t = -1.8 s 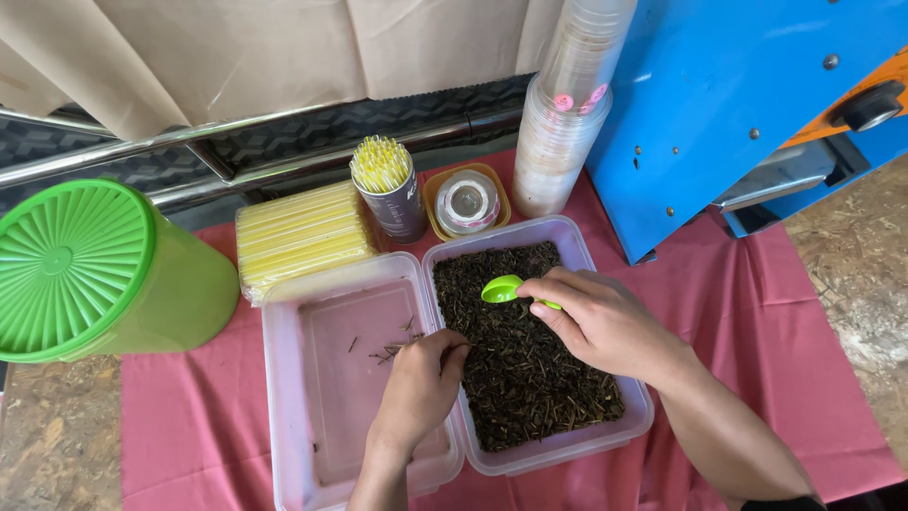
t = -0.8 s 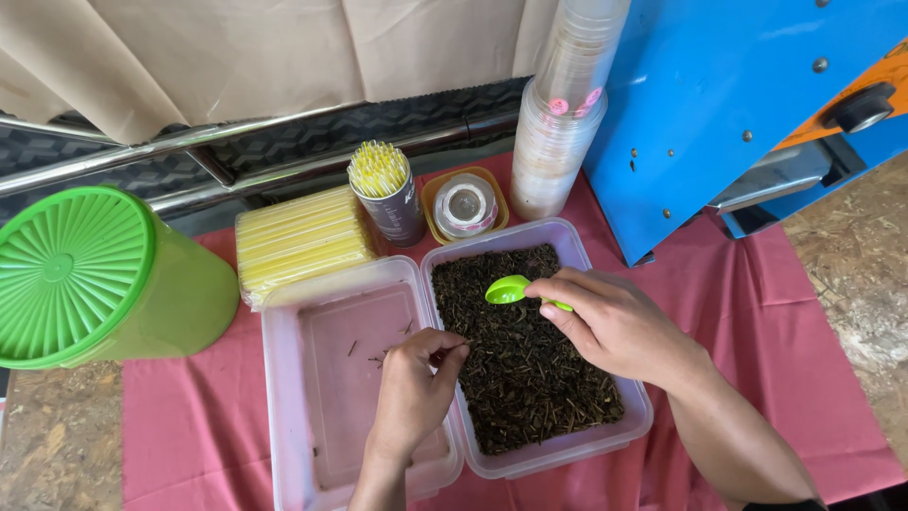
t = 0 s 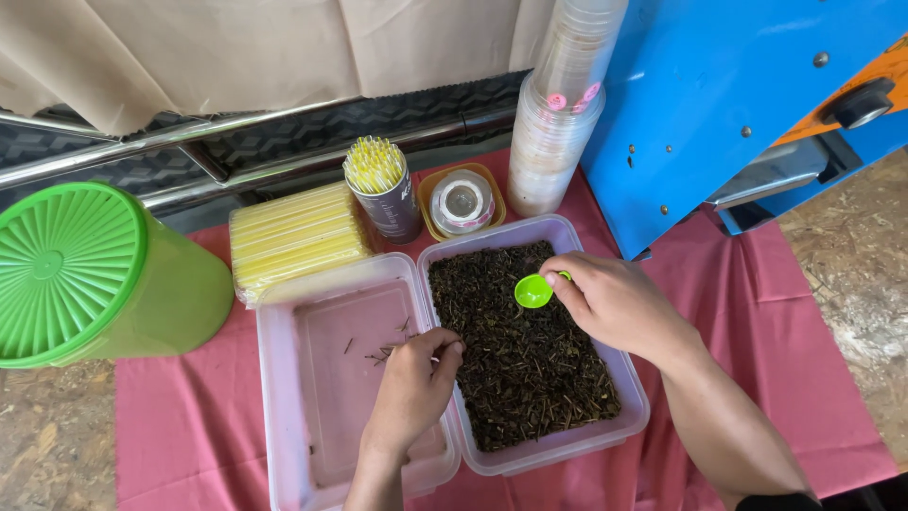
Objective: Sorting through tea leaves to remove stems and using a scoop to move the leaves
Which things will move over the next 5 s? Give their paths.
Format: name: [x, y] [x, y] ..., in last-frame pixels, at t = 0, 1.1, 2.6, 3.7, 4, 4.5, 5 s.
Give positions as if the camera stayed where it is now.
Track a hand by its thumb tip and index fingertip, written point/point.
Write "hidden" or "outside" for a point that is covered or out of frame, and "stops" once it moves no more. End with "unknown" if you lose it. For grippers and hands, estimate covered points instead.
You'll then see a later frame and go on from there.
green plastic scoop: [538, 290] [519, 310] [525, 300] [524, 300] [522, 302] [518, 307] [514, 308]
right hand: [552, 279]/[547, 274] [534, 295]/[521, 291] [539, 272]/[530, 281] [546, 257]/[535, 276] [548, 257]/[535, 277] [543, 264]/[531, 284] [541, 263]/[528, 282]

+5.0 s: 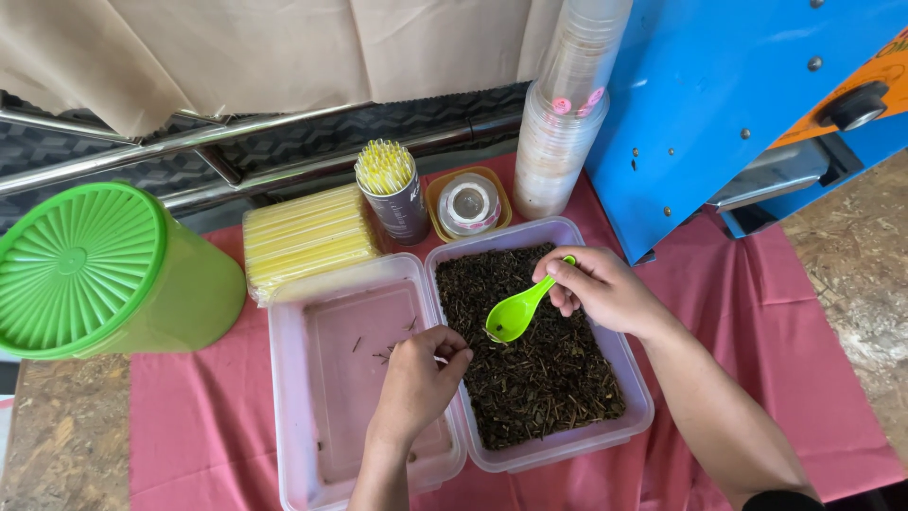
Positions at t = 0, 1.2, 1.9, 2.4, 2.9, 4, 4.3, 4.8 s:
green plastic scoop: [521, 308] [518, 310] [513, 319] [506, 329] [509, 322] [522, 325] [523, 326] [512, 345]
left hand: [465, 355]/[469, 357] [373, 347]/[375, 366] [472, 342]/[470, 350] [481, 348]/[455, 383] [472, 354]/[461, 376] [463, 387]/[464, 387] [465, 385]/[469, 379] [460, 396]/[466, 388]
right hand: [548, 264]/[535, 282] [545, 267]/[531, 285] [538, 274]/[525, 294] [525, 285]/[515, 306] [531, 284]/[517, 299] [538, 310]/[537, 313] [538, 309]/[538, 311] [521, 324]/[520, 325]

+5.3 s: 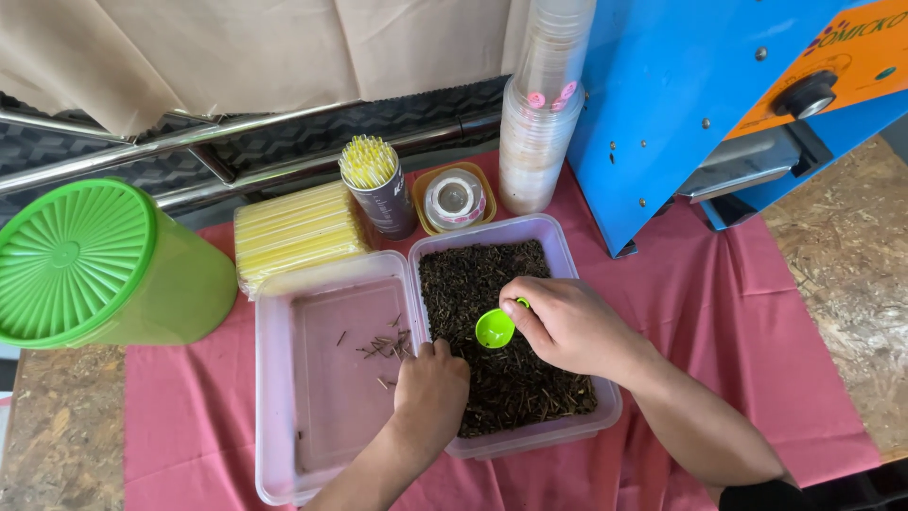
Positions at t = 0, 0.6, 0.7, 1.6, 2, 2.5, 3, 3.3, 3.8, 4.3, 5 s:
green plastic scoop: [498, 325] [480, 359] [475, 368] [461, 383] [468, 375] [466, 377] [466, 368] [466, 367] [470, 377] [471, 393] [467, 360]
left hand: [448, 386]/[453, 377] [441, 374]/[444, 349] [439, 368]/[442, 349] [434, 399]/[443, 356] [441, 383]/[441, 352] [441, 382]/[446, 357] [455, 392]/[458, 364] [454, 397]/[457, 376] [453, 397]/[449, 390] [452, 395]/[448, 389] [455, 396]/[448, 368]
right hand: [507, 306]/[506, 306] [483, 336]/[483, 340] [474, 347]/[476, 349] [464, 379]/[471, 380] [470, 375]/[480, 373] [464, 383]/[471, 376] [467, 363]/[475, 363] [468, 361]/[476, 361] [466, 369]/[482, 368] [466, 375]/[480, 382] [470, 350]/[480, 356]

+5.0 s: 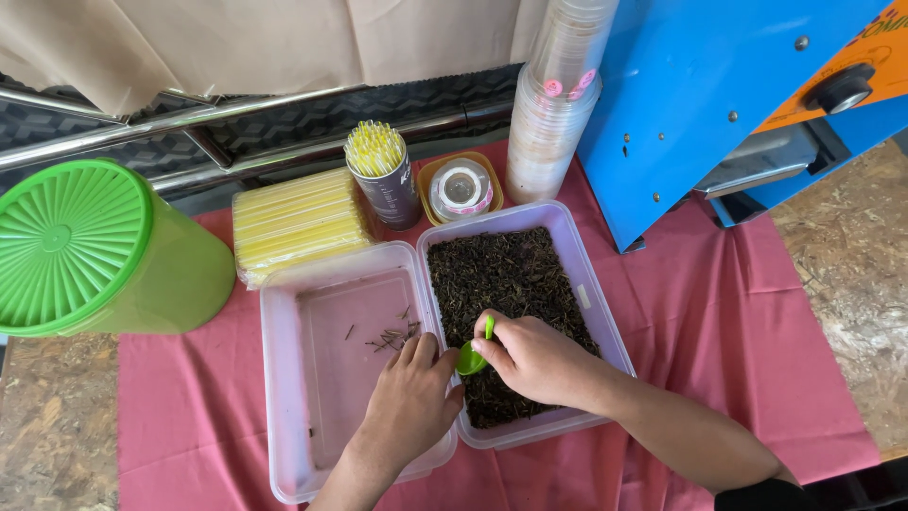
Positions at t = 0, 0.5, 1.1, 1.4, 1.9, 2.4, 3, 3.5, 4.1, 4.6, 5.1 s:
green plastic scoop: [472, 355] [474, 370] [468, 376] [471, 370] [472, 357] [471, 354] [471, 353] [473, 341] [473, 338] [474, 336] [479, 310]
thin pale tea stem: hidden hidden hidden hidden hidden hidden [448, 365] [452, 358] [448, 356] [444, 352] [443, 324]
left hand: [458, 391]/[451, 362] [465, 408]/[453, 360] [464, 406]/[454, 356] [464, 404]/[456, 353] [459, 387]/[455, 352] [456, 383]/[450, 348] [457, 385]/[446, 366] [455, 364]/[443, 363] [444, 361]/[444, 358] [441, 355]/[432, 359] [431, 336]/[442, 329]
right hand: [476, 344]/[485, 351] [474, 366]/[484, 365] [468, 379]/[477, 374] [471, 362]/[480, 365] [476, 343]/[482, 350] [478, 337]/[485, 347] [478, 337]/[485, 347] [482, 332]/[488, 340] [482, 328]/[486, 336] [483, 327]/[488, 336] [494, 311]/[486, 306]

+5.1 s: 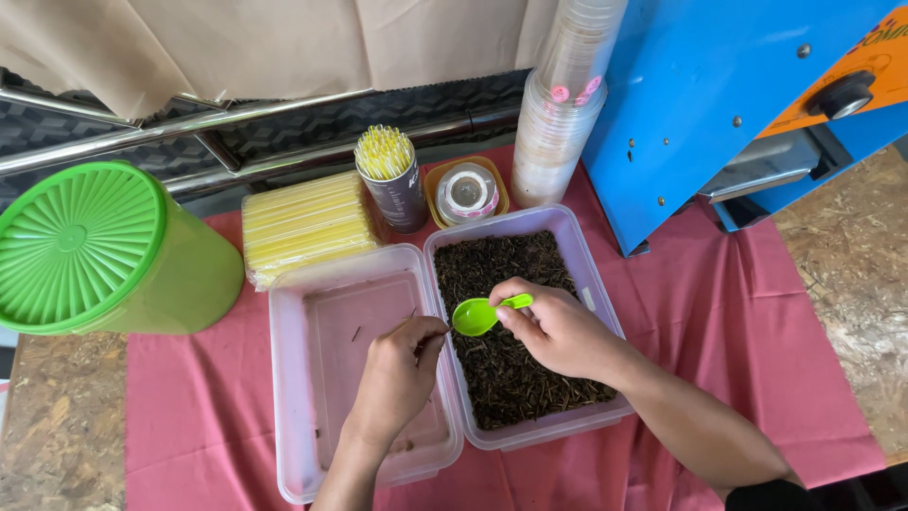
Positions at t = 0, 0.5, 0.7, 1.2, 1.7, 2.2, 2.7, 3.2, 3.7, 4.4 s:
green plastic scoop: [485, 312] [491, 299] [488, 300] [489, 293] [502, 286] [501, 288] [497, 287] [501, 286] [509, 274] [510, 274]
thin pale tea stem: [450, 326] [449, 306] [449, 307] [451, 304] [440, 292] [454, 304] [451, 305] [425, 305] [407, 312] hidden
left hand: [438, 338]/[448, 331] [439, 321]/[445, 310] [443, 316]/[447, 309] [446, 313]/[452, 305] [431, 309]/[433, 289] [449, 315]/[449, 295] [449, 316]/[446, 297] [419, 322]/[424, 295] [402, 324]/[407, 314] [428, 346]/[442, 325]
right hand: [501, 313]/[493, 308] [509, 299]/[498, 291] [504, 300]/[495, 292] [510, 286]/[489, 278] [526, 280]/[506, 272] [521, 283]/[504, 276] [520, 284]/[502, 274] [524, 281]/[507, 272] [527, 274]/[509, 260] [527, 274]/[509, 260]

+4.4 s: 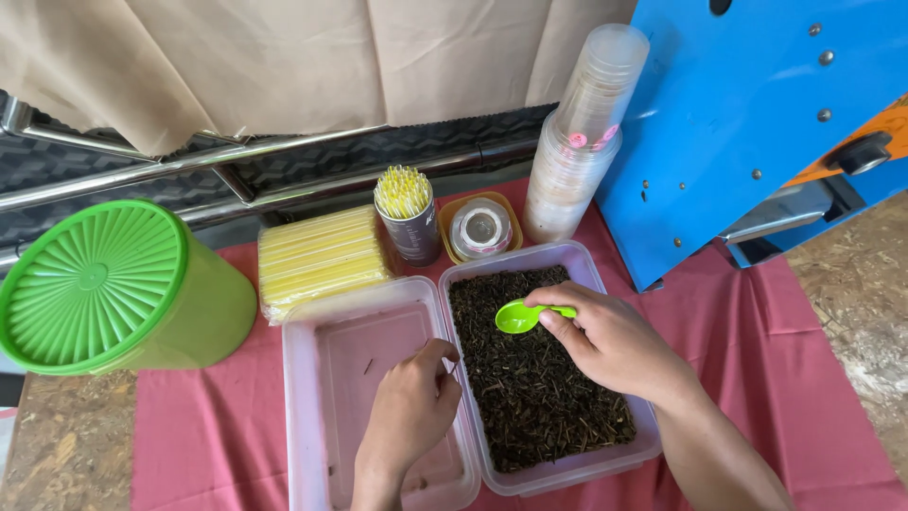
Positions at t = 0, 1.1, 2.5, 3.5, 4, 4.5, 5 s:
green plastic scoop: [526, 315] [536, 318] [504, 374] [529, 355] [527, 367] [544, 350] [542, 332]
left hand: [442, 385]/[455, 363] [486, 400]/[458, 342] [478, 423]/[467, 365] [470, 375]/[477, 353] [483, 372]/[485, 370] [476, 371]/[478, 376] [472, 373]/[475, 378]
right hand: [544, 316]/[525, 299] [547, 314]/[535, 301] [507, 371]/[512, 380] [548, 361]/[539, 363] [542, 371]/[536, 372] [564, 356]/[553, 354] [561, 336]/[551, 337]

